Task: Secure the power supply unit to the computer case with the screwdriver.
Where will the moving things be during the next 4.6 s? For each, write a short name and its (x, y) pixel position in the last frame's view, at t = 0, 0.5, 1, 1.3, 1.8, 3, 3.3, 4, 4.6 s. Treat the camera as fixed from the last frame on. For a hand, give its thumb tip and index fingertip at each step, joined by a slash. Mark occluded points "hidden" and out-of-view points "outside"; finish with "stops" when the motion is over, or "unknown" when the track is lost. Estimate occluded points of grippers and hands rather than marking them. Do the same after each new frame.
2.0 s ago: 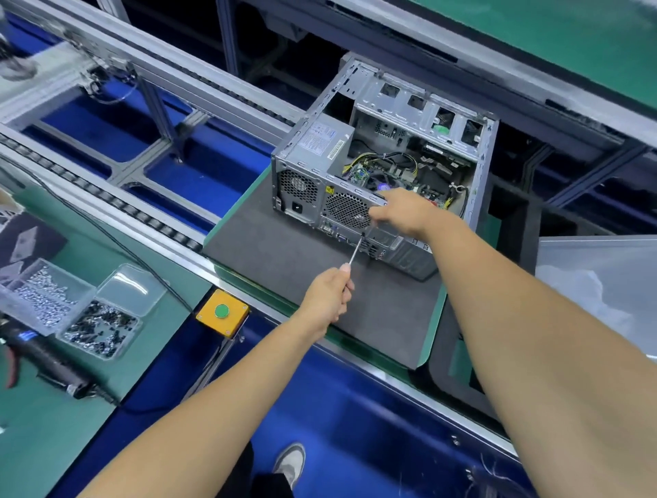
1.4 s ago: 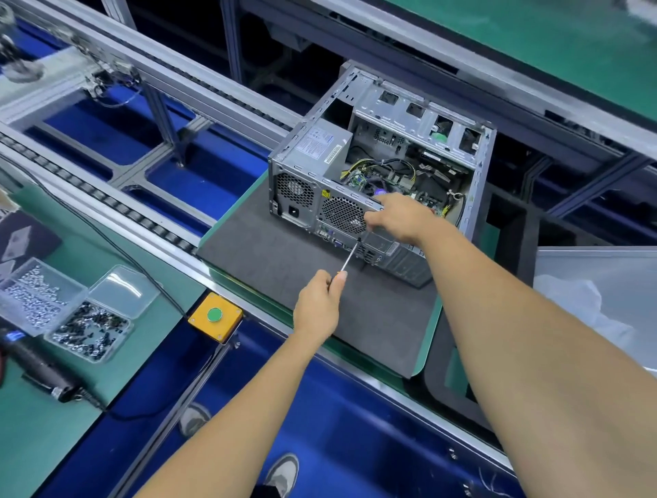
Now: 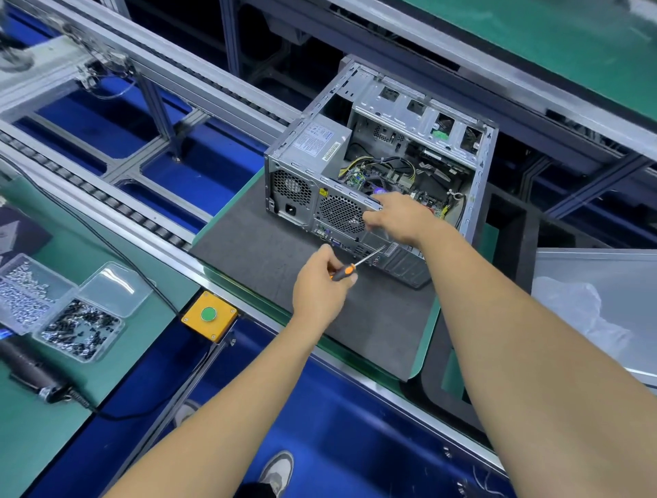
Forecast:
orange and black screwdriver: (353, 267) (327, 280) (338, 272) stops
left hand: (351, 277)/(334, 277) (328, 279)/(335, 278) (337, 273)/(349, 267) (337, 272)/(350, 267) (335, 273)/(349, 269) (339, 273)/(341, 277) (341, 270)/(344, 280) (346, 269)/(353, 277) (345, 270)/(348, 274)
right hand: (369, 225)/(375, 226) (368, 224)/(372, 222) (370, 225)/(369, 221) (372, 224)/(374, 222) (369, 227)/(369, 223) (373, 225)/(374, 219) (370, 226)/(367, 205) (370, 225)/(364, 218) (371, 227)/(365, 209)

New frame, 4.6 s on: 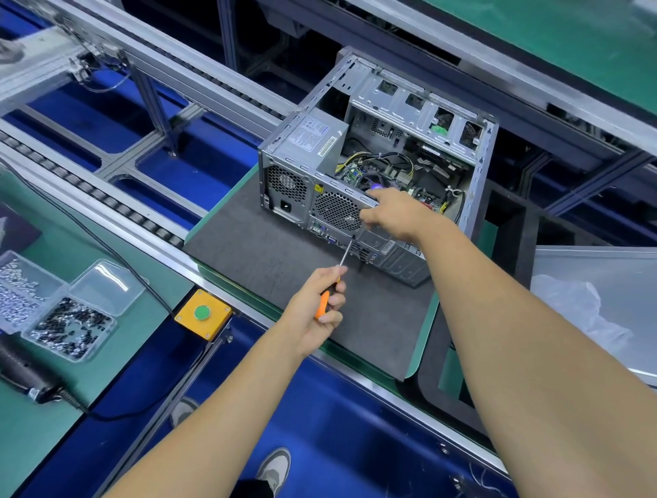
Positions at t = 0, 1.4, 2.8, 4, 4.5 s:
left hand: (340, 268)/(344, 272) (344, 269)/(349, 266) (336, 274)/(332, 276) (344, 259)/(351, 258) (331, 260)/(337, 265)

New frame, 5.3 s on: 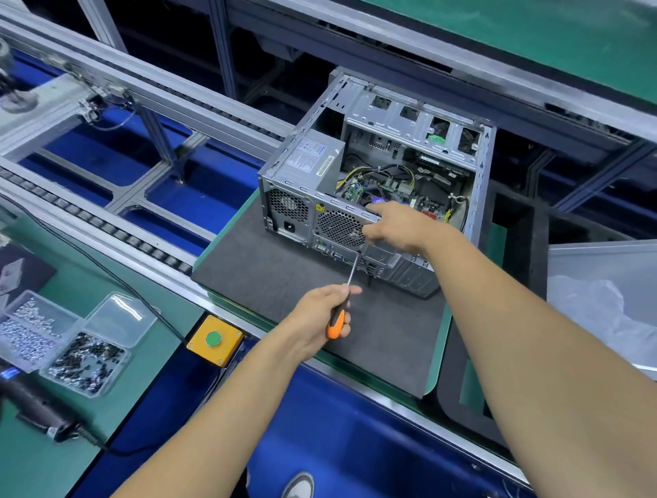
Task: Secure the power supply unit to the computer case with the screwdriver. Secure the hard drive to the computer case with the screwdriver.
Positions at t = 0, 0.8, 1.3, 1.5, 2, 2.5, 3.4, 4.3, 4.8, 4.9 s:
orange and black screwdriver: (348, 285) (345, 285) (344, 278) (347, 282) (343, 273) (352, 206) (499, 271) (544, 325) (507, 311) (501, 306)
small clear plastic screw box: hidden hidden hidden hidden hidden (482, 282) (482, 282) (482, 282) (475, 297) (473, 300)
left hand: (346, 289)/(357, 293) (348, 284)/(351, 284) (344, 278)/(344, 288) (346, 282)/(350, 283) (343, 278)/(337, 282) (352, 215)/(356, 212) (333, 289)/(345, 283) (502, 313)/(495, 307) (491, 285)/(489, 283) (488, 284)/(492, 285)
right hand: (367, 232)/(369, 226) (369, 234)/(369, 223) (367, 233)/(364, 207) (366, 235)/(364, 208) (365, 231)/(366, 204) (399, 200)/(396, 191) (478, 271)/(468, 277) (524, 330)/(522, 329) (492, 307)/(498, 317) (488, 302)/(487, 312)

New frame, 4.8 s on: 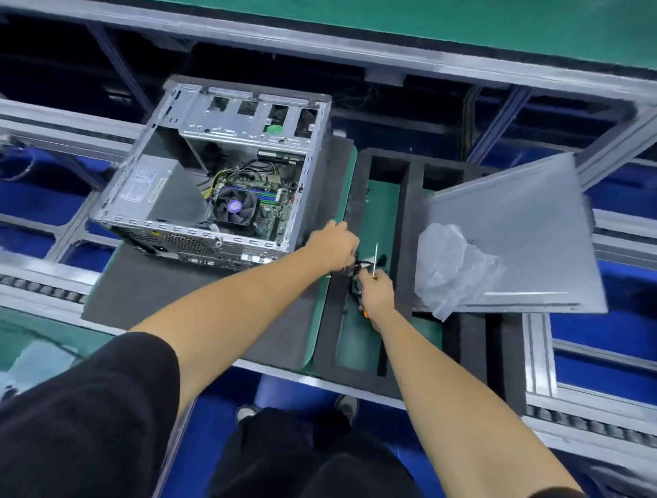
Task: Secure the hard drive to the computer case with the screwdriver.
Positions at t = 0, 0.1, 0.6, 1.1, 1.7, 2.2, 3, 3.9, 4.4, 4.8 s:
orange and black screwdriver: (374, 275) (369, 271) (363, 265) (362, 265) (365, 262) (362, 264) stops
small clear plastic screw box: (343, 270) (345, 271) (337, 267) (342, 267) (343, 274) (340, 288) (340, 288) (340, 286) stops
left hand: (350, 257)/(349, 255) (346, 256)/(349, 257) (323, 253)/(329, 252) (343, 255)/(346, 256) (327, 278)/(332, 257) (334, 273)/(333, 274) (327, 280)/(330, 275) (324, 271)/(331, 268) (327, 281)/(325, 273) (299, 303)/(310, 279)
right hand: (362, 274)/(365, 283) (359, 270)/(358, 279) (355, 271)/(355, 276) (354, 272)/(353, 277) (359, 268)/(361, 274) stops

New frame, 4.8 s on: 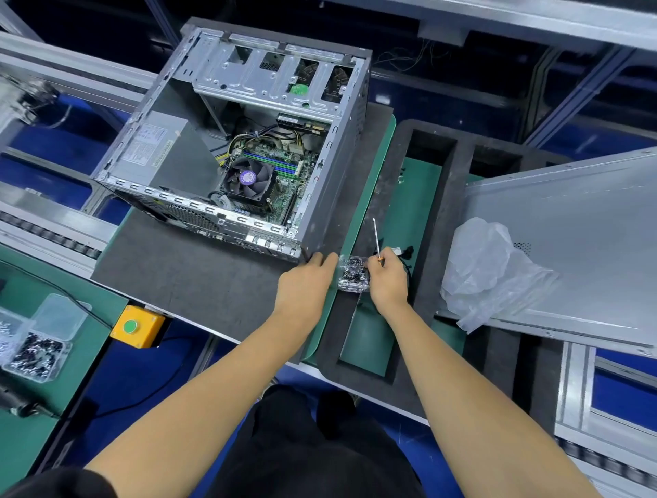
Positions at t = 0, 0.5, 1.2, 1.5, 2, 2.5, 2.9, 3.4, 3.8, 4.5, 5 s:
small clear plastic screw box: (353, 274) (356, 275) (355, 278) (354, 280) (355, 281) (354, 280) (351, 281) (353, 287) stops
left hand: (309, 292)/(323, 268) (330, 275)/(343, 267) (349, 292)/(340, 273) (335, 270)/(338, 265) (334, 269)/(340, 263) (305, 285)/(300, 281) (312, 282)/(308, 271) (349, 273)/(348, 267) (349, 273)/(343, 269) (350, 274)/(347, 268) (347, 267)/(338, 262)

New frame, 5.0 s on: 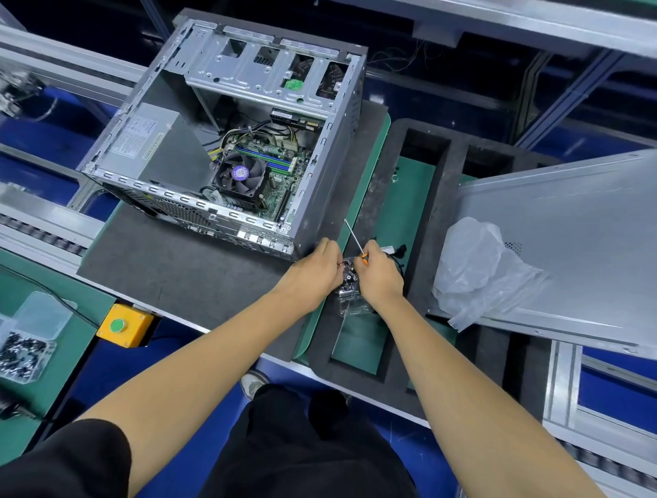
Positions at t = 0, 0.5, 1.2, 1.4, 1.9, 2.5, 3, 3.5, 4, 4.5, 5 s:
orange and black screwdriver: (363, 254) (363, 254) (363, 254) (363, 253) (363, 254) (364, 247) (375, 237) (370, 170) (203, 124) (185, 137) (156, 134)
small clear plastic screw box: (349, 283) (345, 280) (345, 280) (347, 281) (348, 281) (342, 271) (343, 265) stops
small silver screw: hidden hidden hidden hidden hidden hidden hidden hidden (141, 112) (147, 114) (119, 83)
left hand: (340, 265)/(332, 260) (318, 284)/(314, 282) (319, 285)/(316, 279) (334, 282)/(332, 275) (335, 280)/(333, 279) (308, 284)/(302, 282) (262, 278)/(259, 273) (209, 241)/(222, 242) (135, 116)/(134, 118) (143, 114)/(141, 110) (110, 71)/(131, 83)
right hand: (361, 259)/(368, 264) (361, 258)/(367, 263) (363, 259)/(368, 264) (361, 258)/(367, 264) (361, 258)/(367, 263) (362, 252)/(366, 258) (376, 245)/(374, 246) (371, 173)/(369, 177) (212, 143)/(214, 132) (203, 153)/(191, 139) (173, 150)/(159, 150)

